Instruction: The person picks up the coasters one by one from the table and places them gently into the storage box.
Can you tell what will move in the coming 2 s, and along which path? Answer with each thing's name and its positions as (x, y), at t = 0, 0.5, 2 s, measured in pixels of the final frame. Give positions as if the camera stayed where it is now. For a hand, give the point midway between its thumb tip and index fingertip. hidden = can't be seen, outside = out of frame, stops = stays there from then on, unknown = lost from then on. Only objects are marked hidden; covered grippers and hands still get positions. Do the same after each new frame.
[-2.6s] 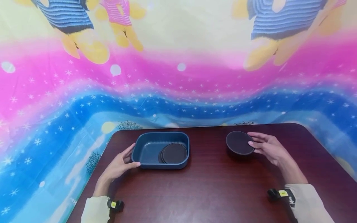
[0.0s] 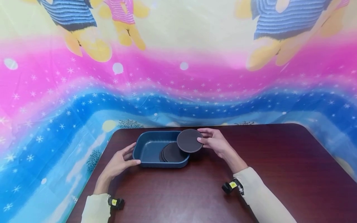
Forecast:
dark round coaster: (190, 141) (181, 142) (176, 151)
right hand: (199, 135) (189, 136) (181, 139)

